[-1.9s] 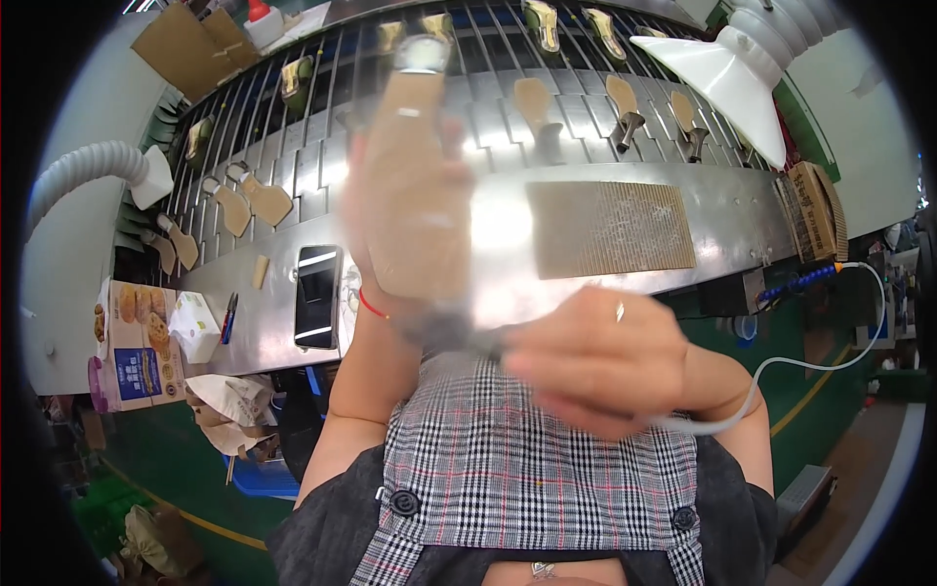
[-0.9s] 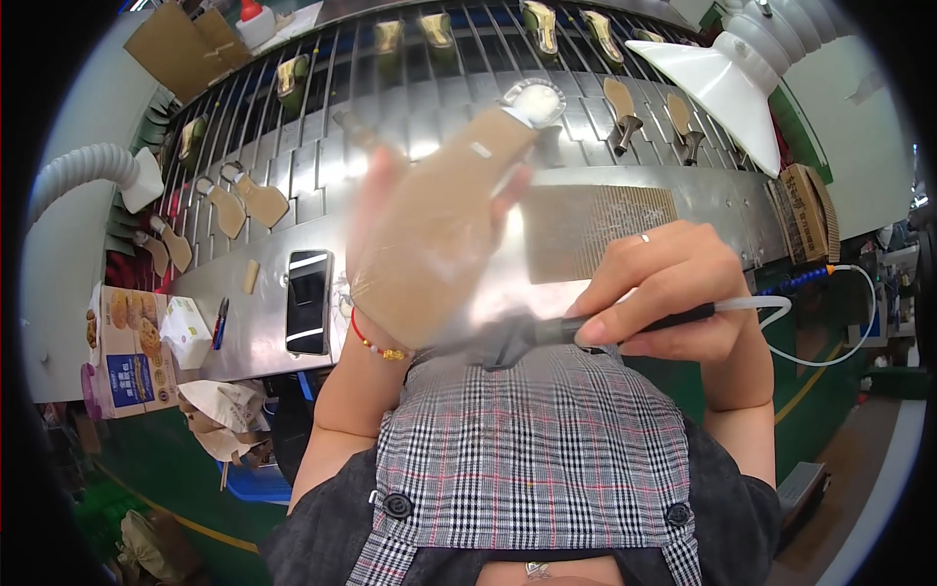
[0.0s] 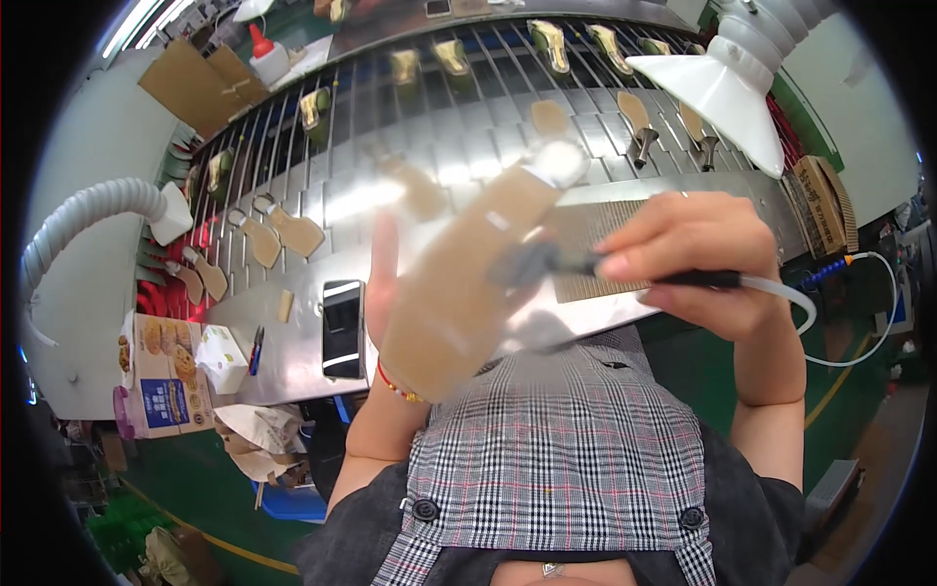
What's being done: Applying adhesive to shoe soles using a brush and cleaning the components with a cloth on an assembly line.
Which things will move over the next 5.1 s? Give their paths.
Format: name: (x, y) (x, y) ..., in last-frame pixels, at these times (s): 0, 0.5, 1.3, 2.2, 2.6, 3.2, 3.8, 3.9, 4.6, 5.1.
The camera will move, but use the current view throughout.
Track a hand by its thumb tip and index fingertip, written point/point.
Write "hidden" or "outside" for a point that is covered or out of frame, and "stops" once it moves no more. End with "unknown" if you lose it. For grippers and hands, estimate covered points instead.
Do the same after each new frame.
black glue brush with feed tube: (615, 268) (619, 231) (603, 253) (577, 310) (605, 291) (654, 293) (687, 220) (668, 217) (639, 230) (648, 236)
tan high-heeled shoe sole: (471, 271) (473, 271) (491, 225) (511, 231) (513, 240) (518, 238) (518, 147) (516, 134) (500, 133) (500, 133)
tan high-heeled shoe sole: (411, 186) (411, 186) (411, 186) (411, 186) (411, 186) (411, 186) (411, 186) (411, 186) (441, 172) (430, 146)
left hand: (376, 219)/(501, 200) (353, 236)/(481, 215) (485, 307)/(476, 229) (502, 280)/(493, 243) (495, 297)/(482, 255) (488, 313)/(473, 260) (520, 182)/(513, 171) (520, 158)/(521, 167) (423, 181)/(403, 181) (447, 158)/(440, 144)
right hand: (639, 302)/(613, 280) (636, 265)/(618, 236) (620, 269)/(602, 248) (595, 331)/(577, 311) (619, 334)/(600, 309) (668, 321)/(660, 289) (704, 243)/(689, 222) (689, 229)/(676, 212) (663, 228)/(645, 225) (678, 232)/(657, 235)

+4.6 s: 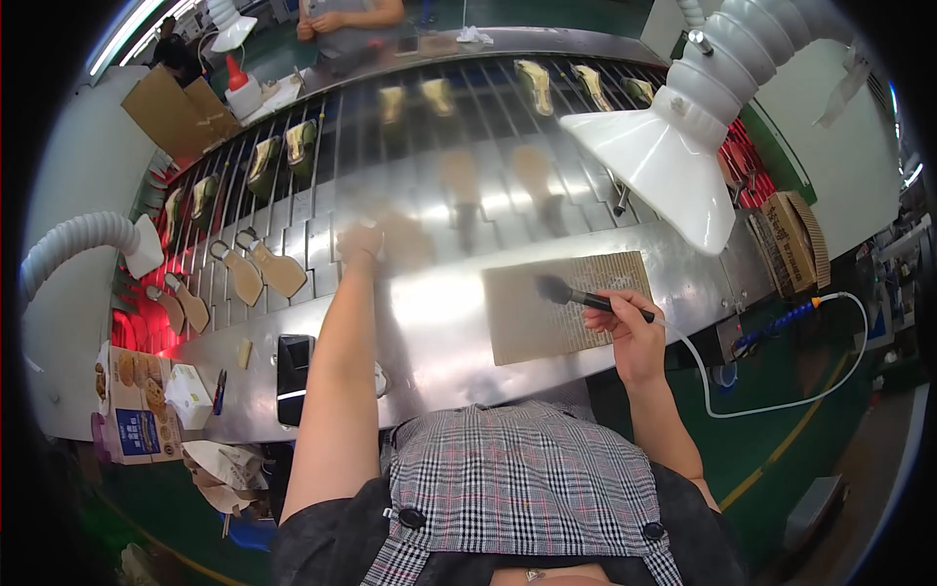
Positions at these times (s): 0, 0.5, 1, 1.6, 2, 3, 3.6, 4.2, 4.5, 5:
black glue brush with feed tube: (593, 300) (602, 308) (467, 309) (402, 470) (418, 433) (439, 448) (473, 434) (508, 415) (529, 412) (434, 404)
tan high-heeled shoe sole: (395, 234) (387, 215) (399, 320) (337, 328) (338, 320) (349, 361) (358, 386) (359, 404) (353, 412) (357, 349)
left hand: (386, 234)/(367, 232) (406, 216)/(400, 200) (376, 284)/(411, 252) (312, 306)/(316, 250) (300, 285)/(334, 234) (309, 299)/(392, 276) (291, 313)/(381, 307) (277, 337)/(382, 328) (271, 345)/(377, 353) (412, 401)/(387, 316)
right hand: (618, 299)/(600, 295) (634, 303)/(611, 306) (488, 292)/(468, 299) (426, 481)/(409, 461) (437, 460)/(416, 436) (475, 463)/(439, 452) (511, 460)/(475, 448) (541, 439)/(510, 425) (571, 434)/(534, 417) (448, 426)/(431, 396)

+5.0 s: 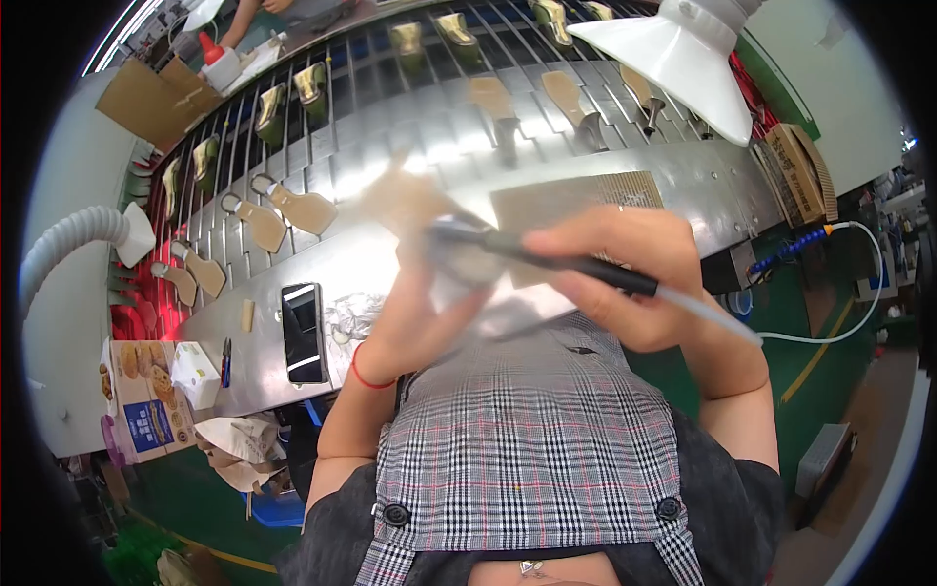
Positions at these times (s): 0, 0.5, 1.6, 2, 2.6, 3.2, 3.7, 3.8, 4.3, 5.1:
black glue brush with feed tube: (545, 256) (533, 288) (577, 304) (589, 276) (560, 245) (591, 201) (592, 230) (583, 222) (563, 222) (563, 222)
tan high-heeled shoe sole: (432, 223) (431, 208) (451, 234) (445, 234) (465, 225) (435, 174) (436, 129) stops
small beige rubber block: (246, 315) (246, 315) (246, 315) (246, 315) (246, 315) (246, 315) (246, 315) (246, 315) (246, 315) (186, 358)
left hand: (480, 297)/(454, 196) (468, 260)/(430, 214) (446, 321)/(417, 242) (441, 318)/(416, 236) (457, 293)/(447, 234) (443, 210)/(432, 178) (424, 226)/(408, 200) (405, 253)/(400, 226) (259, 320)/(334, 257) (244, 330)/(194, 311)
right hand: (559, 283)/(542, 246) (555, 316)/(532, 284) (603, 333)/(578, 310) (622, 306)/(605, 272) (595, 297)/(572, 270) (610, 218)/(597, 191) (608, 241)/(598, 224) (606, 237)/(590, 221) (422, 323)/(404, 292) (450, 310)/(467, 319)

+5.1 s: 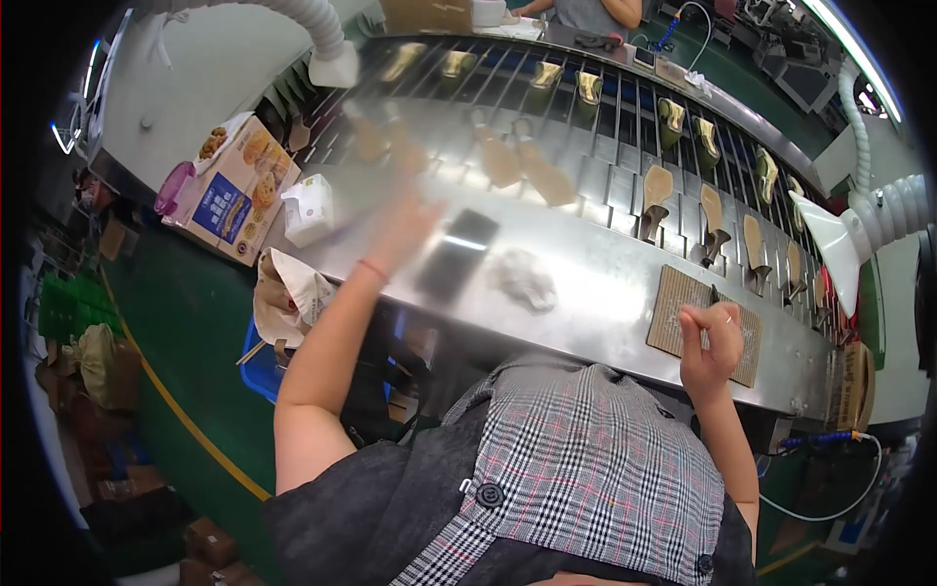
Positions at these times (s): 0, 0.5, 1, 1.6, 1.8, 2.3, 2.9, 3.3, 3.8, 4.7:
small beige rubber block: (316, 183) (271, 179) (394, 192) (631, 286) (671, 281) (648, 246) (648, 250) (645, 241) (610, 282) (604, 311)
left hand: (447, 204)/(421, 147) (308, 185)/(276, 185) (423, 198)/(416, 194) (657, 321)/(700, 288) (664, 256)/(671, 175) (615, 236)/(674, 240) (622, 220)/(695, 238) (621, 223)/(691, 236) (612, 206)/(692, 233) (614, 223)/(664, 229)
right hand: (684, 314)/(690, 327) (700, 343)/(698, 339) (666, 355)/(668, 340) (678, 311)/(674, 313) (723, 296)/(701, 306) (678, 286)/(679, 278) (702, 287)/(693, 291) (701, 281)/(702, 288) (697, 302)/(717, 297) (692, 312)/(703, 307)

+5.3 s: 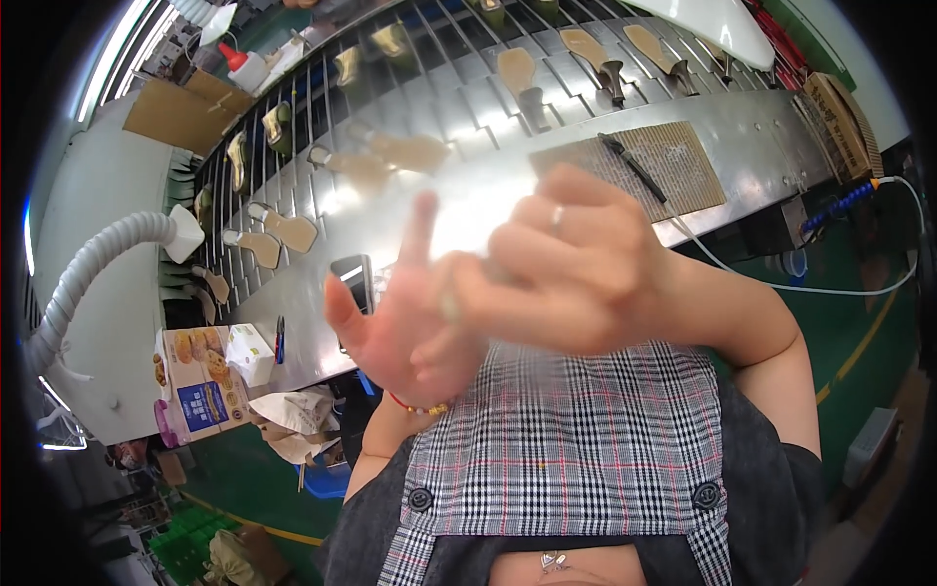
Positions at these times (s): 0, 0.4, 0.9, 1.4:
small beige rubber block: (448, 300) (504, 199) (485, 217) (465, 299)
left hand: (313, 279)/(424, 186) (326, 268)/(439, 180) (338, 245)/(438, 191) (344, 241)/(409, 206)
right hand: (494, 284)/(495, 276) (534, 199)/(539, 189) (520, 215)/(519, 211) (498, 266)/(496, 264)

